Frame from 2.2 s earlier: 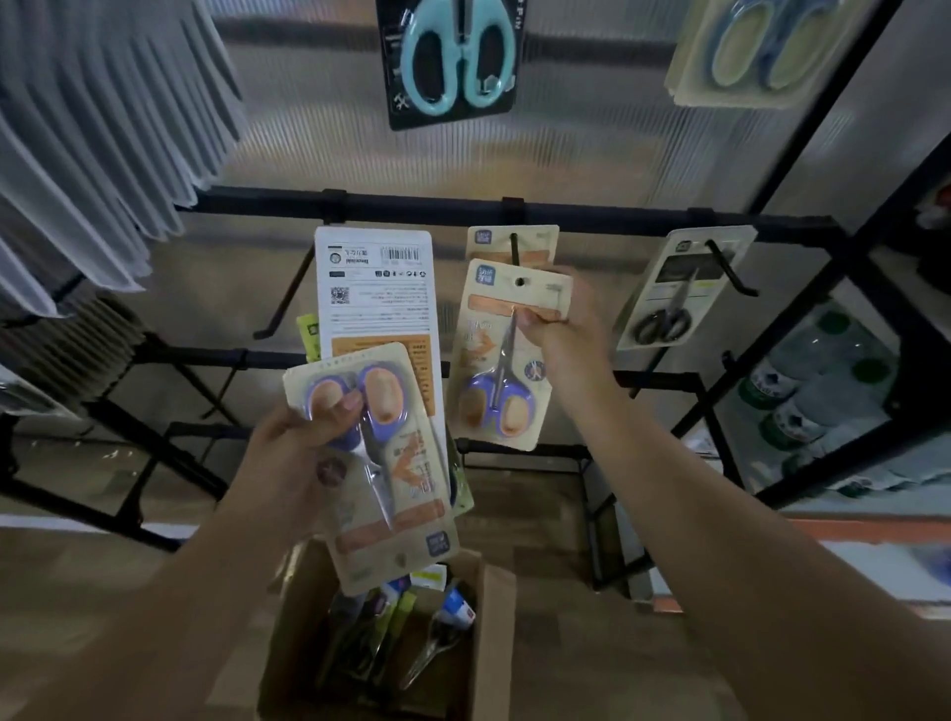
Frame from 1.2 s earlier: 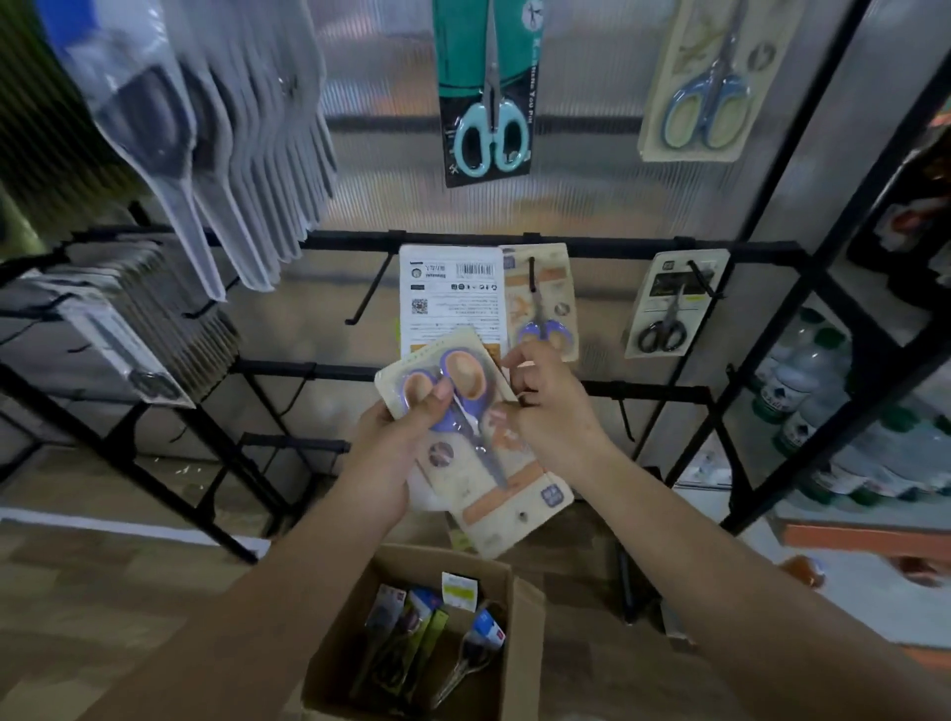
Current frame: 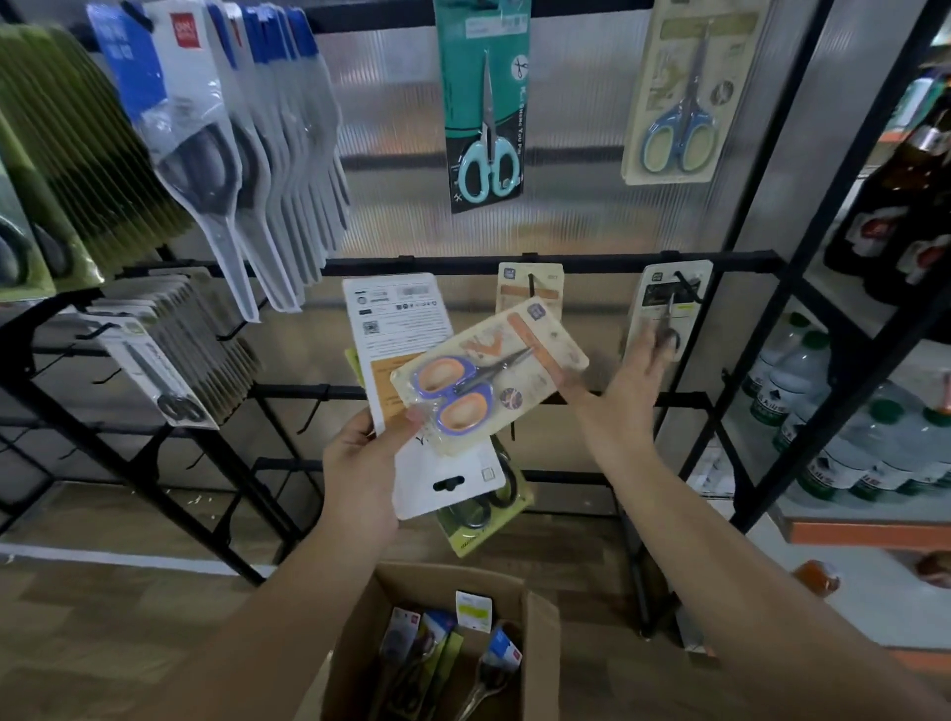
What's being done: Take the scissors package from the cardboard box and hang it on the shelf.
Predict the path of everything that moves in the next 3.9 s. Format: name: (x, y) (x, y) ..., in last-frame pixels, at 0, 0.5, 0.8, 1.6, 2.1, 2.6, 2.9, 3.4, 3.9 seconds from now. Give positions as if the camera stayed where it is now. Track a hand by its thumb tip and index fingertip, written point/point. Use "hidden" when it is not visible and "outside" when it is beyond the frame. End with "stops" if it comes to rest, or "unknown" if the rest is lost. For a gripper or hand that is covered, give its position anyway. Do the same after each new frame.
beige pack of purple scissors: (487, 375) (556, 378) (544, 377) (527, 310) stops
white pack of black scissors with orange back label: (404, 364) (411, 390) (419, 373) (405, 363) (428, 378) (485, 337) (416, 268) (385, 367) (252, 362)
green pack of black scissors: (483, 513) (436, 520) (441, 504) (440, 483) (419, 507) (375, 457) (369, 428) (316, 378) (197, 373)
left hand: (424, 413)/(427, 393) (404, 417)/(404, 399) (411, 404)/(413, 386) (401, 396)/(400, 383) (398, 403)/(404, 393) (369, 443)/(372, 415) (341, 410)/(349, 394) (352, 373)/(341, 348) (229, 382)/(232, 353)
right hand: (551, 370)/(629, 321) (582, 337)/(581, 316) (559, 327)/(568, 304) (517, 342)/(551, 295) (449, 364)/(443, 348) (506, 327)/(507, 305) (436, 296)/(427, 259) (441, 381)/(401, 326) (307, 380)/(297, 296)

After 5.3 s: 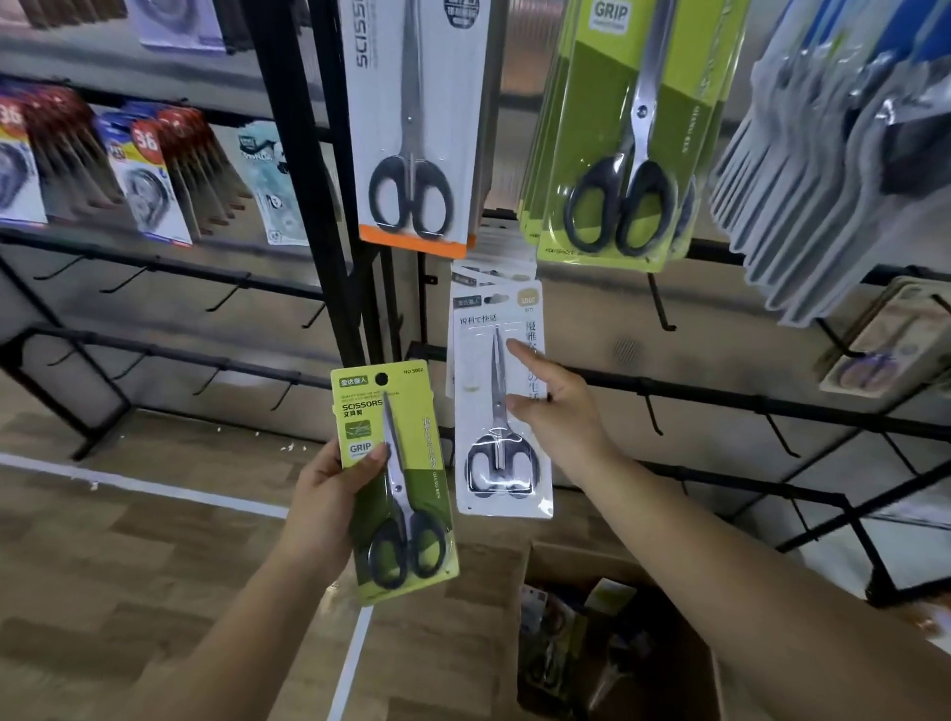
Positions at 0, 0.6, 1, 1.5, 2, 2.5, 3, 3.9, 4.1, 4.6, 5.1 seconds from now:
white pack of black scissors with orange back label: (501, 398) (486, 381) (490, 349) stops
green pack of black scissors: (395, 479) (396, 485) (410, 440) (483, 292) (688, 78) (664, 87) (676, 66) stops
blue and white pouch of black scissors: (672, 649) (672, 649) (672, 649) (672, 649) (672, 649) (672, 649) (672, 649) (672, 649) (672, 649) (672, 649) (622, 634)
green pack of black scissors: hidden hidden hidden hidden hidden hidden hidden (634, 635) (634, 635) (634, 635) (622, 614)
left hand: (389, 450)/(395, 435) (389, 457)/(395, 441) (400, 417)/(411, 404) (473, 262)/(489, 232) (602, 177)/(618, 172) (617, 210)/(613, 215) (821, 364)/(783, 367) (664, 613)/(653, 612) (618, 644)/(615, 644) (585, 681)/(545, 628) (565, 658)/(551, 623)
right hand: (511, 399)/(506, 343) (516, 393)/(494, 321) (514, 410)/(490, 389) (502, 326)/(496, 270) (716, 88)/(707, 26) (719, 154)/(744, 45) (788, 398)/(758, 351) (816, 621)/(797, 596) (712, 646)/(702, 641) (599, 673)/(620, 684) (600, 685)/(617, 682)

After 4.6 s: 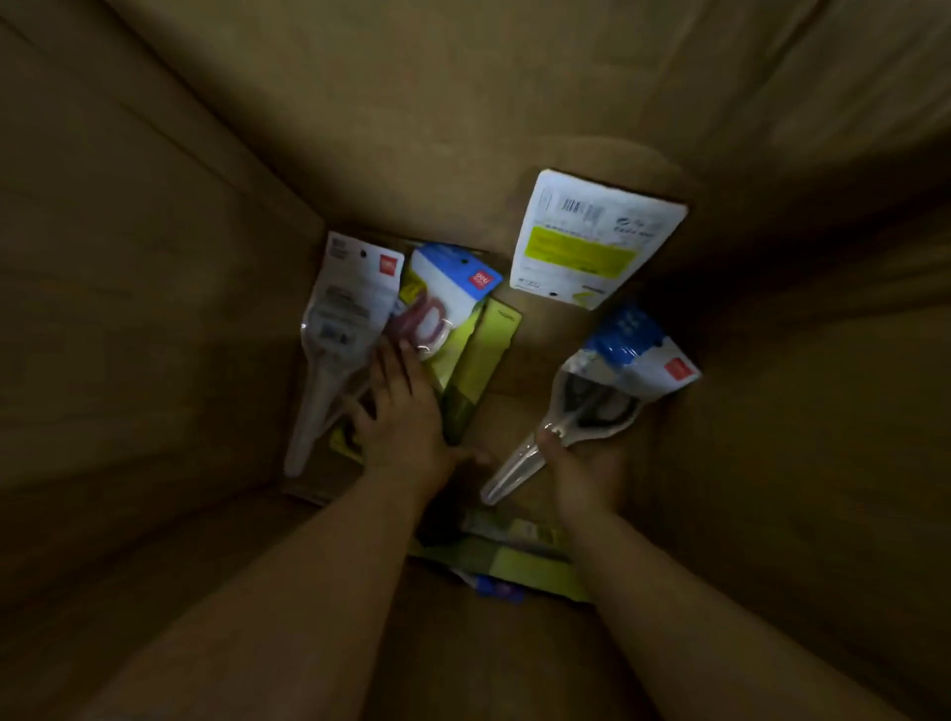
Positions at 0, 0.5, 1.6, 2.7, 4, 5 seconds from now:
left hand: (486, 448)/(394, 338) (445, 401)/(412, 328) unknown
right hand: (532, 426)/(585, 439) (529, 450)/(576, 439) unknown

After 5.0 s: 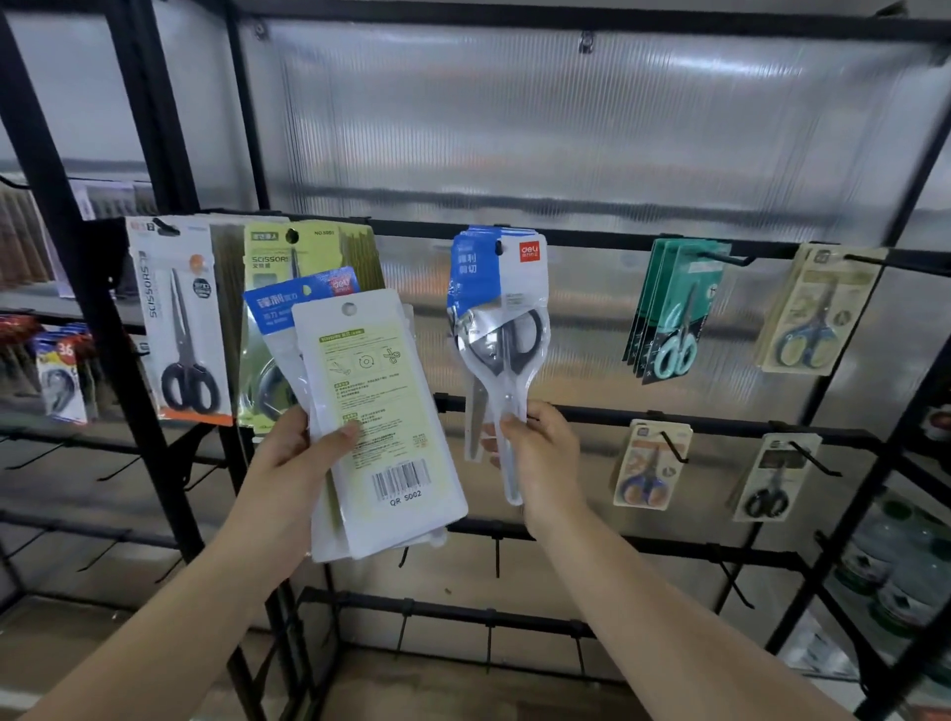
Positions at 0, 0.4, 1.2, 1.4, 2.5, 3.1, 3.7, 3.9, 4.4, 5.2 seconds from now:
green pack of black scissors: (379, 422) (408, 440) (307, 420) (245, 436) (236, 310) (248, 306) (154, 294) stops
green pack of black scissors: (339, 528) (370, 529) (326, 475) (306, 474) (213, 399) (218, 409) (243, 418) (258, 404) (277, 371) (286, 423)
blue and white pouch of red scissors: (290, 349) (336, 374) (247, 363) (224, 363) (110, 331) (119, 342) (154, 359) (212, 393) (223, 390) (197, 353)
left hand: (357, 427)/(360, 395) (396, 443)/(396, 410) (314, 429)/(314, 407) (291, 431)/(290, 401) (181, 396)/(171, 373) (180, 401)/(174, 383) (190, 409)/(200, 393) (190, 414)/(212, 405) (205, 404)/(232, 389) (224, 403)/(227, 379)
right hand: (501, 416)/(500, 403) (416, 464)/(437, 443) (350, 505)/(348, 417) (329, 510)/(312, 416) (267, 379)/(295, 303) (278, 385)/(297, 312) (238, 414)/(252, 398) (245, 401)/(253, 388) (227, 428)/(250, 375) (271, 435)/(280, 359)

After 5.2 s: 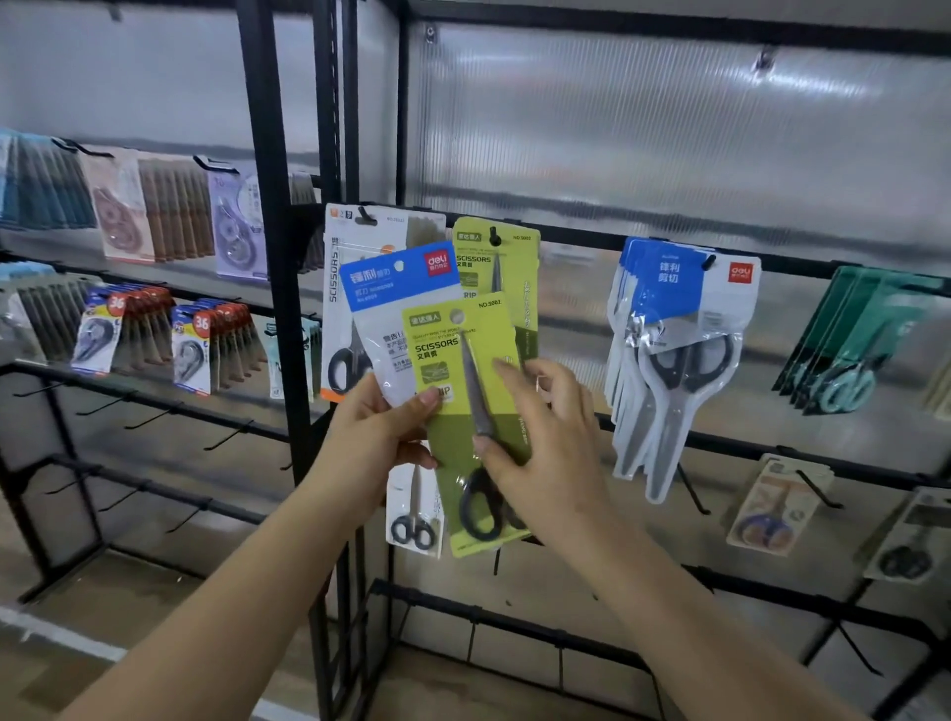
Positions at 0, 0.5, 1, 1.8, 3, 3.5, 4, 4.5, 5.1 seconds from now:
green pack of black scissors: (475, 421) (511, 343) (498, 330) (491, 339) stops
blue and white pouch of red scissors: (395, 342) (406, 362) (382, 362) (586, 464) (692, 359) stops
left hand: (437, 395)/(440, 372) (419, 381)/(425, 369) (397, 384)/(404, 368) (595, 440)/(614, 442) (603, 421)/(617, 418) (627, 555)/(628, 535) outside outside outside
right hand: (478, 432)/(491, 357) (510, 351)/(548, 276) (503, 329)/(528, 284) (611, 339)/(586, 324) (736, 267)/(753, 259) (693, 490)/(699, 479) outside outside outside

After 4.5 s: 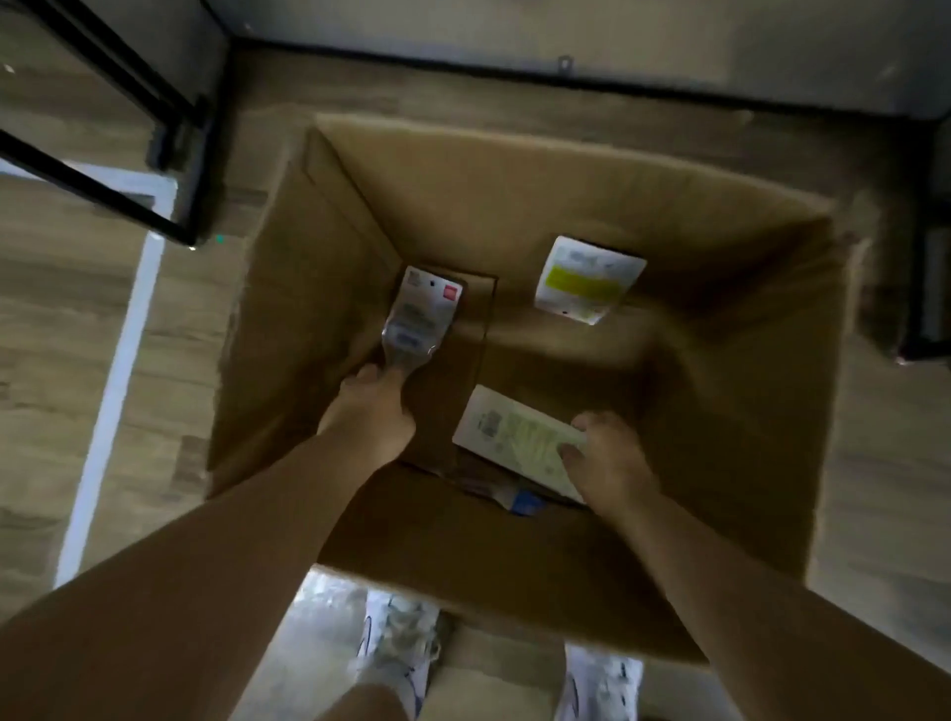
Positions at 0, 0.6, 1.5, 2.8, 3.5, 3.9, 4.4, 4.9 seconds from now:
green pack of black scissors: (523, 442) (528, 446) (525, 297) hidden hidden hidden hidden hidden
white pack with yellow label: (585, 281) (585, 281) (524, 262) hidden hidden hidden hidden hidden
left hand: (402, 405)/(403, 380) (421, 363)/(400, 320) (407, 350)/(412, 294) unknown
right hand: (557, 436)/(570, 415) (526, 443)/(527, 410) (552, 292)/(564, 306) unknown

